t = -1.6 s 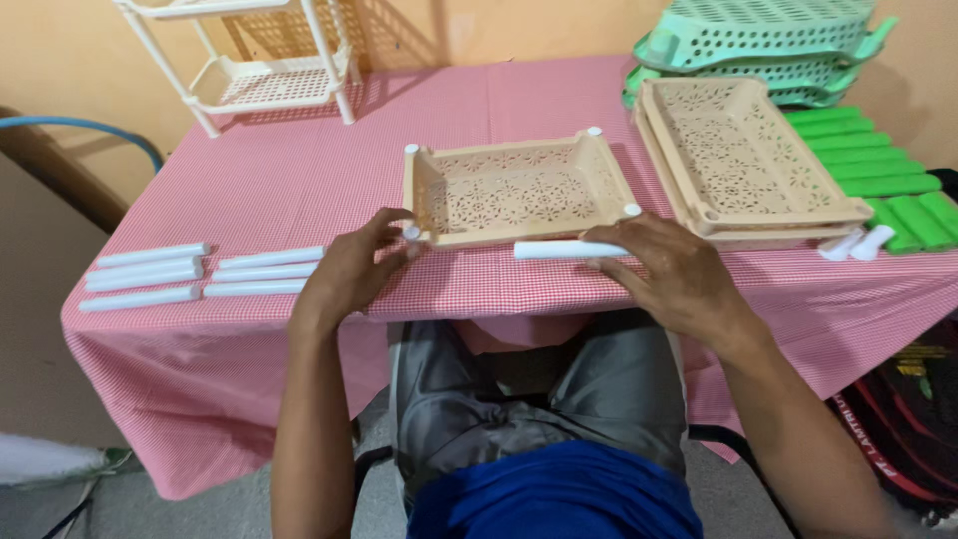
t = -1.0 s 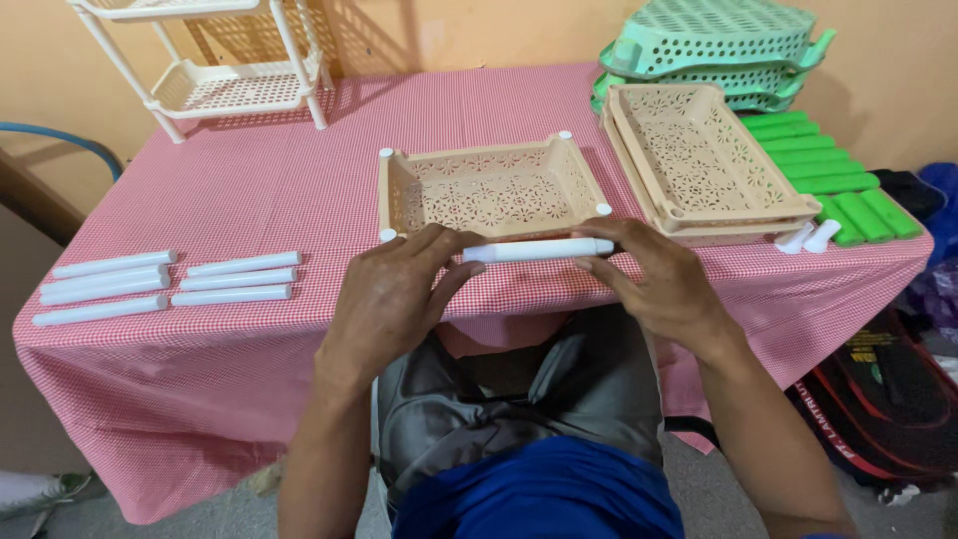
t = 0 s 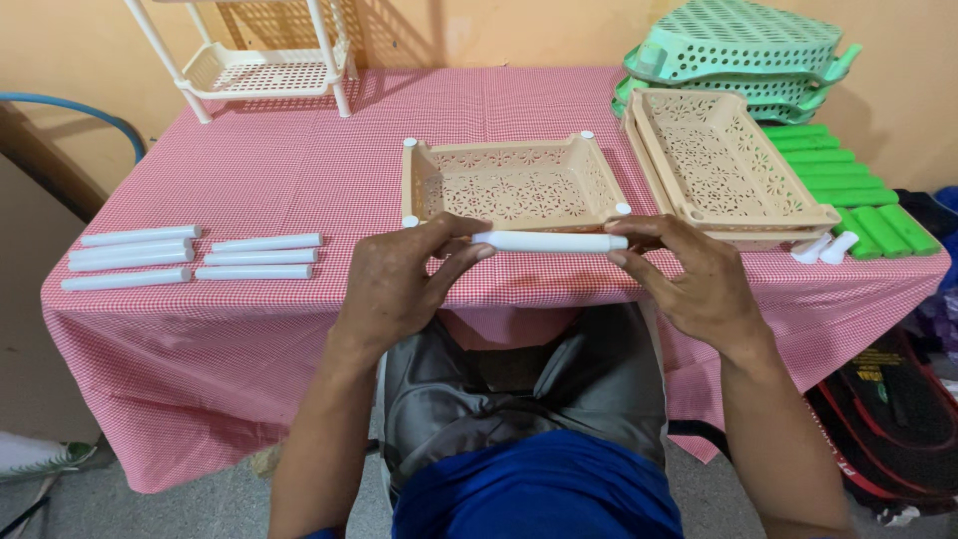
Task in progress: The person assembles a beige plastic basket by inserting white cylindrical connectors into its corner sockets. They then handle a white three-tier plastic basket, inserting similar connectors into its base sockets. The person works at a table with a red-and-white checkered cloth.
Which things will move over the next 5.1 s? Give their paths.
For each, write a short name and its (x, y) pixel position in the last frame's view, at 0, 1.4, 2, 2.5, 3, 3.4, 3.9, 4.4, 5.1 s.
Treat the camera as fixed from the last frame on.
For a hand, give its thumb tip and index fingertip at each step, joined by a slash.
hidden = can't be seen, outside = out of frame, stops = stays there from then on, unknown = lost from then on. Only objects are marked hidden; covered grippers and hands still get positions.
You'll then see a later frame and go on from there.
left hand: (489, 254)/(479, 223) (500, 270)/(488, 240) (492, 271)/(497, 231) (502, 271)/(494, 240) (498, 266)/(498, 234) (489, 259)/(493, 223) (498, 268)/(480, 244) (497, 273)/(481, 245) (493, 276)/(481, 243)
right hand: (613, 260)/(618, 223) (620, 269)/(621, 233) (617, 271)/(624, 232) stops

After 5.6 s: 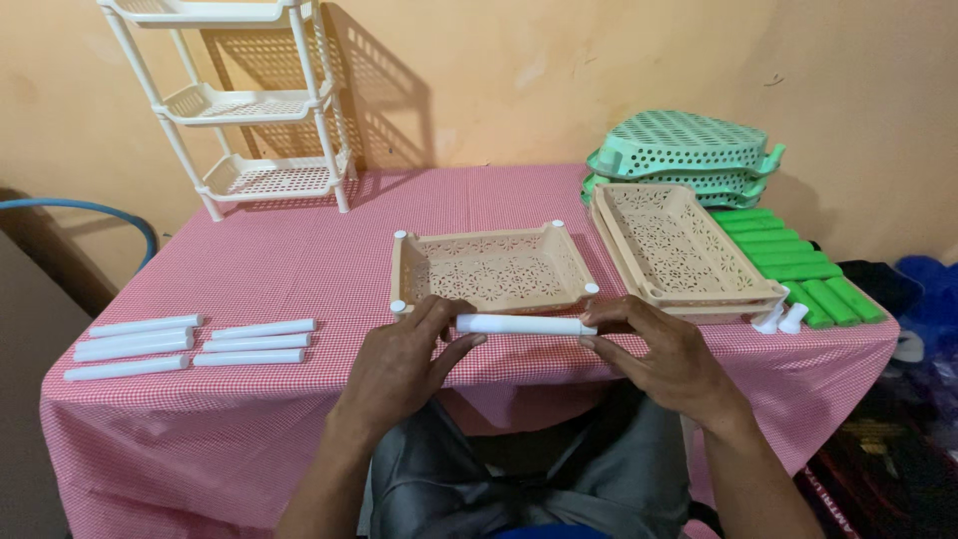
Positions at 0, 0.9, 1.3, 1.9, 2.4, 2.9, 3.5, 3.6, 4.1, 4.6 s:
white plastic tube: (525, 325) (528, 326) (524, 335) (522, 337) (541, 327) (539, 328) (540, 329) (542, 333) (543, 345) (549, 333)
left hand: (477, 342)/(460, 314) (477, 339)/(467, 315) (477, 350)/(474, 326) (510, 355)/(537, 321) (529, 366)/(531, 301) (537, 368)/(526, 291) (536, 367)/(528, 299) (532, 368)/(533, 317) (535, 367)/(547, 316) (546, 386)/(533, 297)
right hand: (590, 349)/(593, 316) (587, 348)/(590, 316) (582, 352)/(584, 319) (559, 359)/(558, 322) (547, 371)/(552, 295) (549, 373)/(550, 296) (550, 367)/(540, 319) (550, 366)/(541, 337) (564, 350)/(548, 322) (567, 344)/(558, 299)

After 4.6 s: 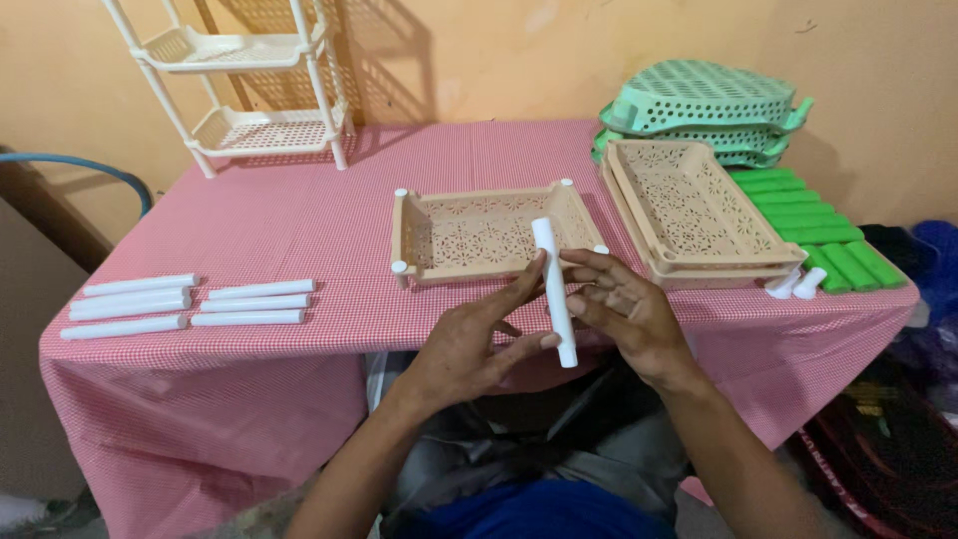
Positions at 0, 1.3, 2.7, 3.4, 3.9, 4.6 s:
white plastic tube: (555, 292) (555, 299) (535, 273) (529, 270) (409, 275) (258, 265)
left hand: (552, 347)/(540, 253) (522, 340)/(531, 290) (476, 288)/(472, 260) (469, 279)/(463, 253) (345, 274)/(342, 253) (205, 277)/(211, 265)
right hand: (574, 304)/(565, 257) (604, 289)/(600, 260) (603, 294)/(607, 268) (601, 289)/(602, 266) (475, 300)/(474, 275) (305, 260)/(302, 245)

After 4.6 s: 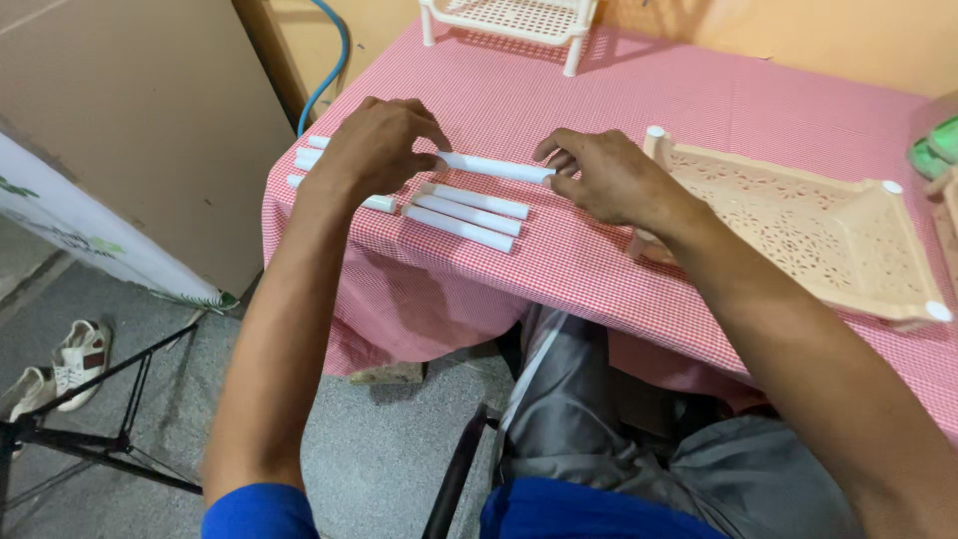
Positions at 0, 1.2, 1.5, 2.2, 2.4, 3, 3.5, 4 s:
white plastic tube: (495, 168) (473, 181) stops
beige perforated basket with white corner caps: (778, 232) (778, 232) (778, 232) (778, 232) (773, 223) (932, 199) (949, 242) outside
left hand: (439, 164)/(447, 151) (473, 147)/(482, 124) (600, 179)/(614, 114) (728, 214)/(699, 160) (706, 215)/(655, 171) (722, 187)/(690, 116) (745, 248)/(739, 173) (750, 239)/(728, 206)
right hand: (548, 179)/(546, 157) (536, 163)/(533, 132) (641, 167)/(648, 119) (897, 271)/(943, 234) (893, 268)/(940, 244) outside outside outside

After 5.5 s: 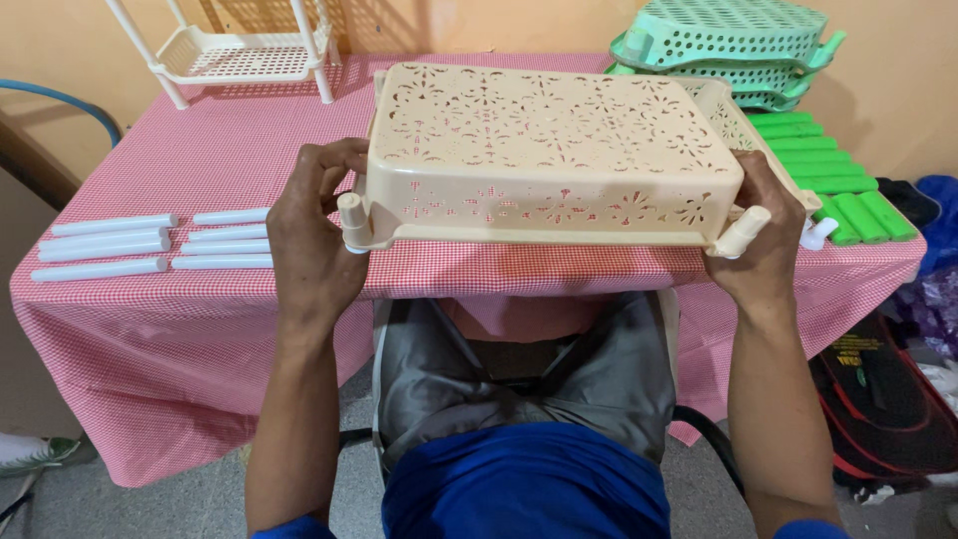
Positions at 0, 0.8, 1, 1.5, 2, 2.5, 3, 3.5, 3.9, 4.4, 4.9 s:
beige perforated basket with white corner caps: (546, 147) (546, 145) (548, 138) (544, 145) (554, 144) (544, 142) (556, 155) (537, 164) (538, 168) stops
left hand: (391, 192)/(362, 164) (463, 264)/(386, 111) (469, 257)/(391, 121) (487, 248)/(421, 125) (488, 252)/(436, 133) (490, 251)/(425, 130) (488, 232)/(398, 128) (475, 209)/(406, 143) (472, 215)/(393, 136) (469, 213)/(438, 166) (476, 223)/(452, 171)
right hand: (698, 197)/(717, 175) (631, 263)/(721, 117) (614, 248)/(714, 116) (594, 256)/(684, 132) (586, 254)/(681, 136) (579, 250)/(676, 137) (619, 218)/(762, 137) (624, 211)/(709, 148) (632, 207)/(712, 164) (627, 213)/(718, 146) (620, 218)/(660, 165)

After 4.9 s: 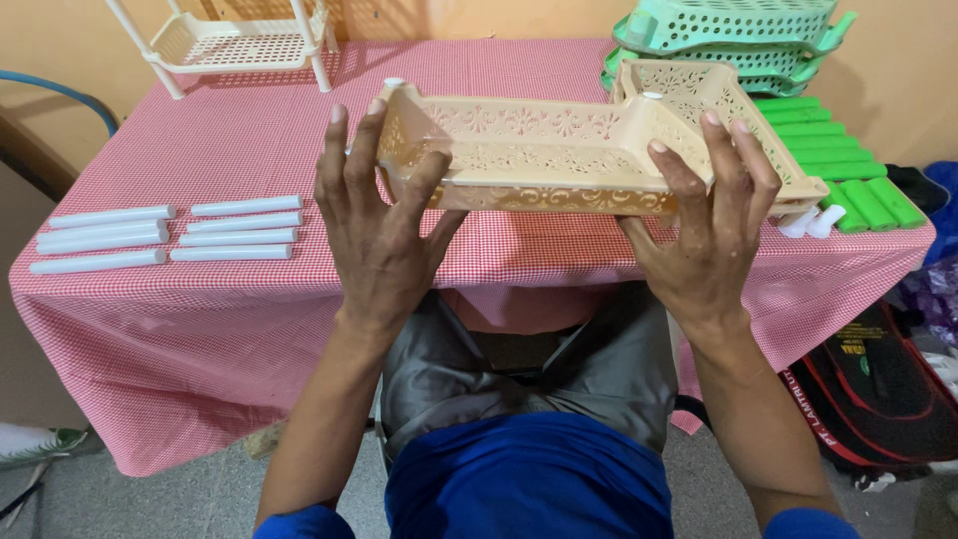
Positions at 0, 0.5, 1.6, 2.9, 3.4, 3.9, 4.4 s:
beige perforated basket with white corner caps: (536, 159) (528, 180) (554, 172) (547, 163) (547, 176) (559, 184) (557, 174)
left hand: (471, 213)/(445, 160) (487, 216)/(478, 173) (491, 241)/(485, 174) (452, 216)/(394, 134) (444, 215)/(363, 103) (492, 242)/(487, 174) (470, 225)/(440, 157)
right hand: (617, 204)/(655, 149) (589, 255)/(697, 224) (608, 223)/(656, 182) (605, 209)/(708, 134) (598, 202)/(677, 133) (610, 222)/(628, 162) (609, 219)/(664, 154)

